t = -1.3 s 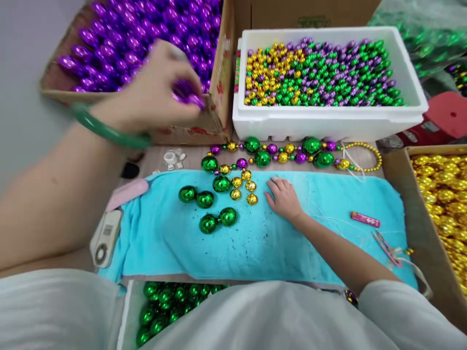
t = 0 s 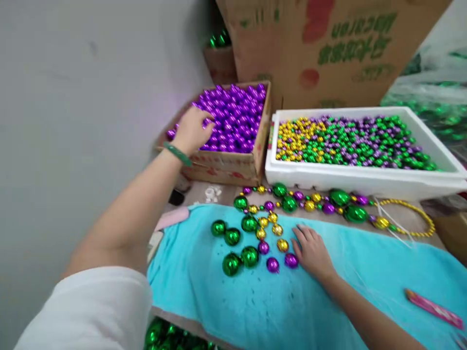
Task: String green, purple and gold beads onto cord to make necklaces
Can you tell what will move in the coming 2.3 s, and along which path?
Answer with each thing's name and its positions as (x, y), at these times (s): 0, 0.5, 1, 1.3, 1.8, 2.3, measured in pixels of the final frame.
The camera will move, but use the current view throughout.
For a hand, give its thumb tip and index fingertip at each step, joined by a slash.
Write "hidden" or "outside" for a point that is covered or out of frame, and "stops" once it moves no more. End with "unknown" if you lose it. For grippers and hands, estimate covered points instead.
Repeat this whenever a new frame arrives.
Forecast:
handful of large purple beads: hidden hidden hidden (268, 249) (272, 252) (273, 259)
left hand: (214, 124)/(213, 119) (225, 151)/(227, 140) unknown

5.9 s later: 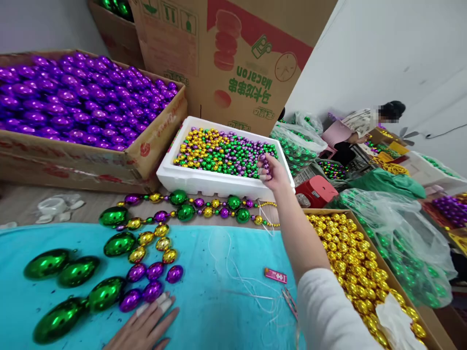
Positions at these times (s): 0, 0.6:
handful of small purple beads: (264, 163) (203, 244)
right hand: (259, 157)/(257, 165) (207, 244)/(196, 226)

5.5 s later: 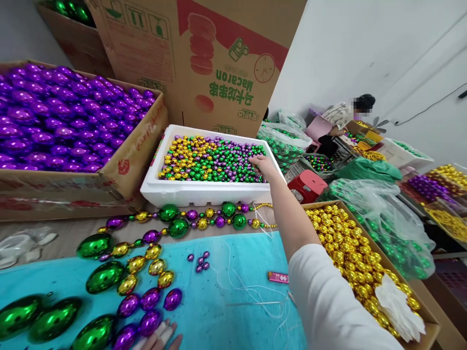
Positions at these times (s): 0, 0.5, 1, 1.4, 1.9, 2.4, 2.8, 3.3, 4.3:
handful of small green beads: hidden hidden (241, 176) (218, 253) (217, 255) (216, 260) stops
right hand: (247, 158)/(249, 164) (240, 174)/(236, 171) (241, 161)/(234, 168) (209, 257)/(211, 254) (211, 258)/(212, 251) (226, 257)/(215, 246) (223, 260)/(212, 248) (255, 188)/(250, 184) (227, 255)/(221, 250)

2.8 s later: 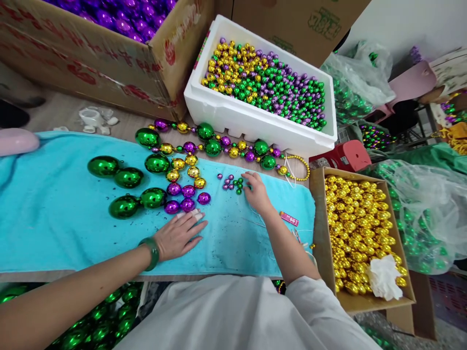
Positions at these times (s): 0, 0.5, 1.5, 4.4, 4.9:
right hand: (247, 187)/(239, 175) (302, 128)/(298, 123) (251, 185)/(246, 180) (212, 63)/(210, 63) (204, 79)/(209, 71)

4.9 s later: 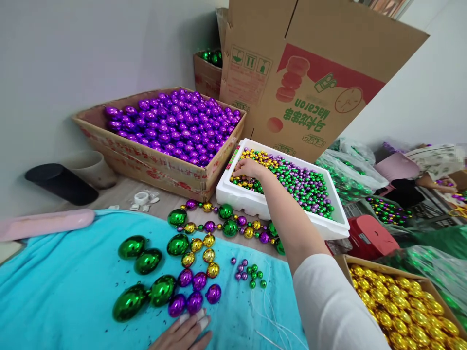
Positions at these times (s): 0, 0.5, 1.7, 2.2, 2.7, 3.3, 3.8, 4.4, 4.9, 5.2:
handful of small gold beads: (237, 173) (257, 174) hidden outside stops
needle with white cord: (271, 340) (271, 340) (271, 340) (271, 340) outside outside outside outside outside (265, 344)
small green bead: hidden hidden hidden hidden hidden hidden (253, 304) (236, 304) (246, 328) outside
right hand: (231, 177)/(236, 173) (255, 161)/(249, 165) (224, 287)/(222, 271) outside/(288, 339) outside outside outside outside outside outside

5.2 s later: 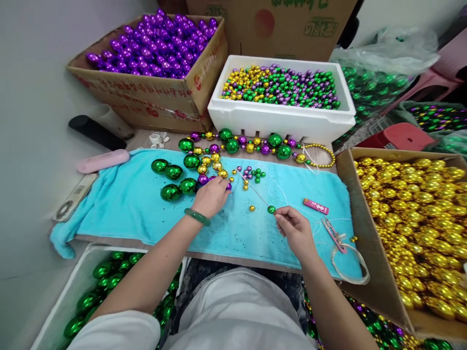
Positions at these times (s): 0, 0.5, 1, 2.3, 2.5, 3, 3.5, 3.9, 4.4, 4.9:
large purple bead: (228, 186) (227, 170) (228, 172) (245, 184) (249, 188) (248, 194) (251, 196) (252, 200) (277, 200) (273, 207)
needle with white cord: (261, 198) (267, 204) (262, 201) (268, 204) (268, 204) (267, 208) (267, 209) (269, 211) (272, 193) (263, 199)
small green bead: (271, 209) (277, 216) (275, 214) (278, 213) (277, 212) (276, 215) (276, 215) (276, 216) (283, 209) (282, 216)
small gold bead: (252, 208) (252, 208) (252, 208) (252, 208) (252, 208) (252, 208) (252, 208) (252, 208) (248, 196) (243, 183)
left hand: (228, 191)/(229, 184) (222, 166)/(228, 169) (223, 169)/(230, 171) (243, 190)/(244, 173) (249, 198)/(249, 177) (249, 201)/(248, 181) (251, 206)/(252, 184) (252, 207)/(254, 188) (258, 206)/(261, 204) (244, 183)/(245, 180)
right hand: (275, 215)/(274, 216) (283, 220)/(282, 224) (282, 219)/(280, 223) (283, 217)/(281, 220) (282, 216)/(281, 218) (279, 218)/(279, 220) (279, 218)/(278, 220) (279, 218)/(278, 220) (286, 214)/(286, 216) (287, 220)/(287, 223)

